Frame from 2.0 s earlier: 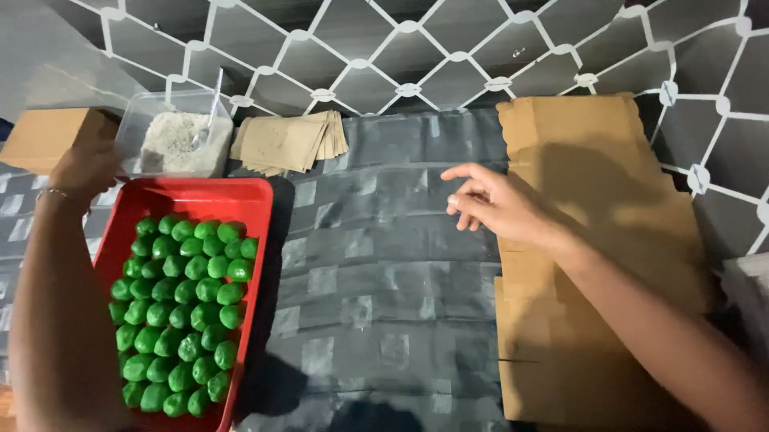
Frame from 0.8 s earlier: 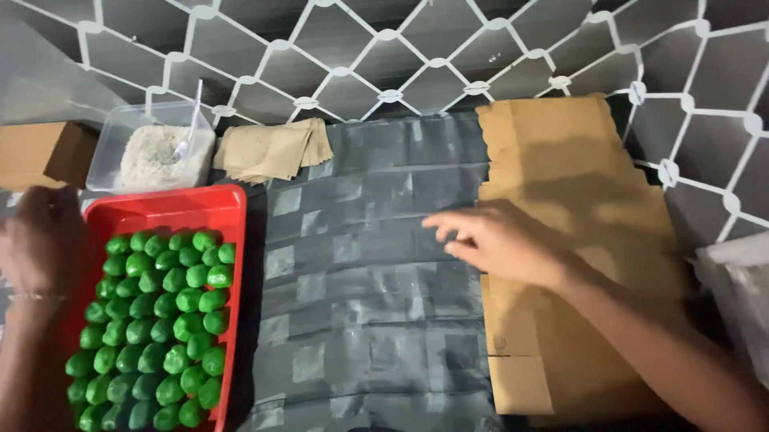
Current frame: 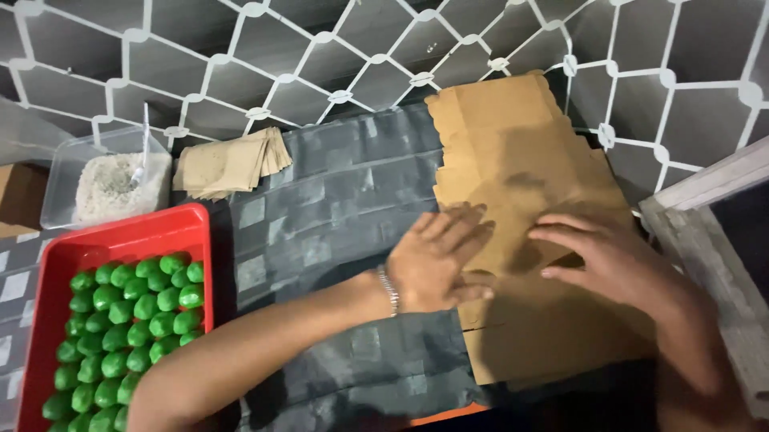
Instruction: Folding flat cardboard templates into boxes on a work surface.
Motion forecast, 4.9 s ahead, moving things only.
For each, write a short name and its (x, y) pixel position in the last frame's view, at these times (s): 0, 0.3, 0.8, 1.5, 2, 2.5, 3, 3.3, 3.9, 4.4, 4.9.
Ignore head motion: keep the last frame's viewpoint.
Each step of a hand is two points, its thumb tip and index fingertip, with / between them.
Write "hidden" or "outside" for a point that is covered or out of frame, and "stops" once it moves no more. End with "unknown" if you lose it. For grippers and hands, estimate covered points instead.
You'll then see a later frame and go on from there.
flat brown cardboard box template: (519, 164) (519, 164) (523, 162) (519, 159) (520, 161) (526, 158) (450, 180) (397, 196) (388, 214) (385, 185) (339, 236)
left hand: (490, 295)/(491, 227) (513, 276)/(504, 237) (512, 234)/(526, 233) (504, 226)/(524, 223) (498, 315)/(517, 282) (520, 320)/(520, 259) (525, 322)/(512, 285) (487, 303)/(486, 303) (350, 306)/(352, 306) (296, 283)/(302, 260) (413, 341)/(376, 318)
right hand: (544, 275)/(530, 236) (549, 274)/(535, 238) (560, 241)/(566, 243) (572, 245)/(559, 231) (578, 212)/(584, 210) (569, 207)/(566, 209) (493, 244)/(483, 252) (420, 268)/(417, 278) (430, 297)/(413, 293) (474, 123)/(440, 140) (177, 311)/(177, 311)

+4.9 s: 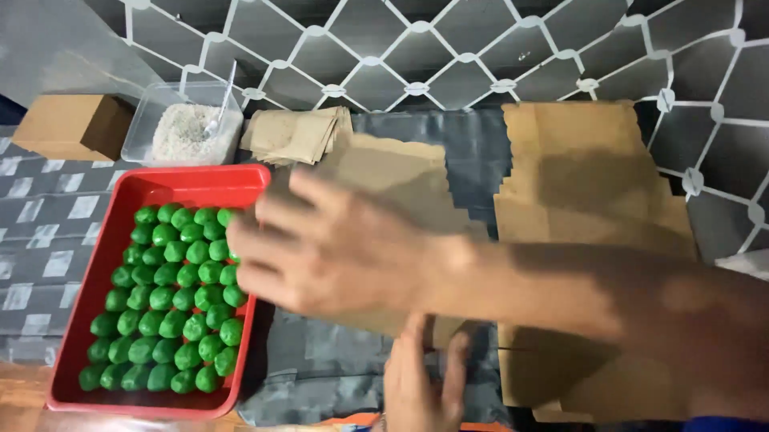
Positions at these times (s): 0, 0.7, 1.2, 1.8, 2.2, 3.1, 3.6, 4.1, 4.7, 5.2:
flat brown cardboard box template: (402, 222) (398, 230) (402, 231) (401, 231) (401, 233) (402, 236) stops
left hand: (459, 342)/(426, 310) (417, 358)/(410, 343) (392, 338)/(360, 283) (393, 333)/(362, 289) (385, 313)/(348, 265) (383, 317)/(346, 263) (381, 318)/(346, 264) (382, 318)/(347, 263) (386, 330)/(345, 263) (386, 330)/(347, 263)
right hand: (260, 258)/(260, 258) (422, 327)/(389, 283) (409, 264)/(401, 207) (351, 278)/(326, 244) (363, 276)/(336, 251) (363, 180)/(349, 150) (371, 172)/(372, 128) (436, 415)/(387, 360) (444, 249)/(427, 200) (474, 299)/(448, 273)

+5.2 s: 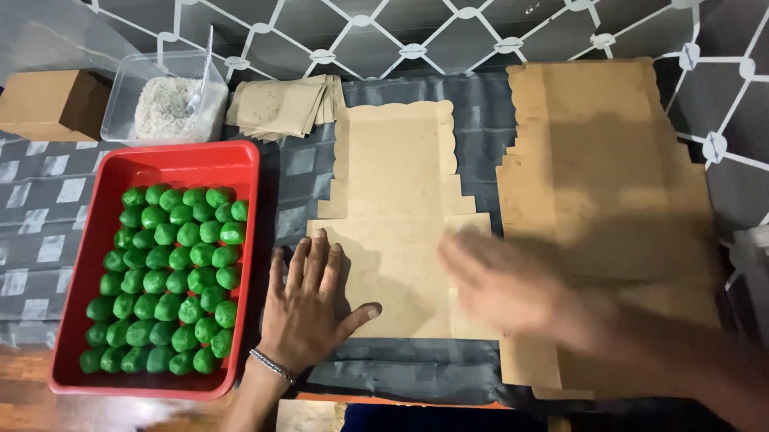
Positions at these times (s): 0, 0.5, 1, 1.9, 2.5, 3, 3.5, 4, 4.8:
flat brown cardboard box template: (396, 220) (396, 220) (388, 216) (387, 214) (388, 212) (399, 220) (399, 220) (395, 217) (381, 191)
left hand: (377, 313)/(336, 246) (377, 313)/(335, 245) (397, 360)/(374, 278) (342, 329)/(325, 283) (338, 324)/(323, 283) (339, 333)/(323, 283) (357, 339)/(324, 284) (334, 311)/(321, 289) (349, 275)/(336, 229)
right hand: (469, 280)/(442, 253) (463, 362)/(435, 312) (398, 320)/(370, 264) (393, 326)/(362, 274) (338, 210)/(327, 162) (416, 373)/(379, 321) (438, 349)/(417, 303) (438, 301)/(415, 284) (422, 241)/(396, 211)

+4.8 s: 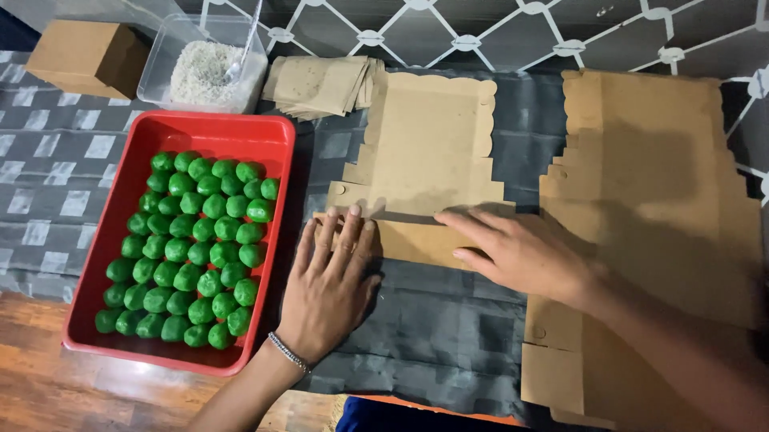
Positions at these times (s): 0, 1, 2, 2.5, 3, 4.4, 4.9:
left hand: (378, 272)/(373, 224) (400, 290)/(387, 233) (427, 310)/(401, 227) (402, 305)/(357, 223) (399, 303)/(355, 223) (396, 297)/(361, 227) (398, 299)/(360, 226)
right hand: (459, 247)/(434, 212) (458, 268)/(437, 261) (463, 261)/(441, 258) (407, 326)/(383, 258) (412, 330)/(396, 251) (454, 316)/(451, 234) (412, 352)/(405, 260)

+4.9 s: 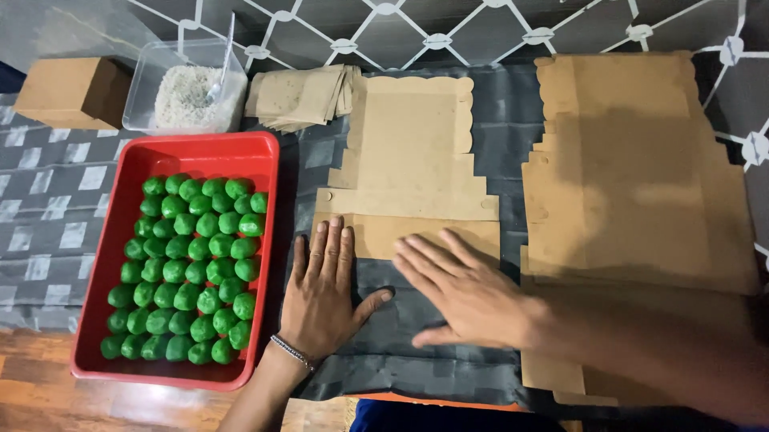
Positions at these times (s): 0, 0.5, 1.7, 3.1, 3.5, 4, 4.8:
left hand: (392, 296)/(348, 228) (393, 296)/(346, 228) (424, 315)/(398, 234) (396, 309)/(353, 232) (394, 307)/(348, 230) (384, 304)/(334, 233) (366, 285)/(325, 232)
right hand: (410, 347)/(394, 257) (406, 334)/(391, 252) (450, 366)/(458, 251) (398, 317)/(379, 246) (438, 329)/(441, 239) (427, 295)/(417, 223) (443, 268)/(428, 211)

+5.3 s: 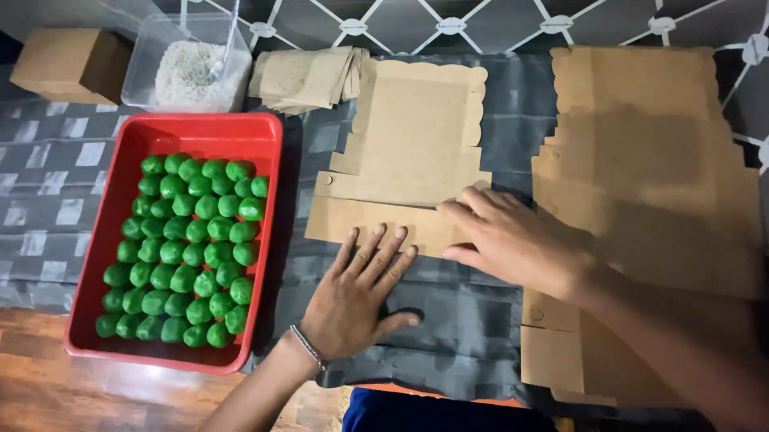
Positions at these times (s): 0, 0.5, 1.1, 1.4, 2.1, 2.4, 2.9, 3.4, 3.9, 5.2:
flat brown cardboard box template: (408, 179) (412, 180) (414, 180) (413, 181) (409, 183) (411, 183) (409, 183) (412, 184) (408, 214) (410, 185)
left hand: (421, 321)/(417, 247) (385, 297)/(345, 220) (386, 294)/(346, 221) (384, 296)/(345, 222) (397, 299)/(349, 225) (439, 332)/(426, 248) (375, 288)/(343, 235) (336, 262)/(341, 255) (330, 282)/(332, 293) (328, 227)/(285, 187)
right hand: (446, 256)/(449, 221) (410, 313)/(384, 249) (398, 325)/(380, 247) (428, 329)/(467, 235) (436, 303)/(474, 229) (437, 303)/(472, 230) (440, 274)/(445, 198) (465, 255)/(447, 261) (512, 280)/(482, 282) (490, 156)/(501, 98)

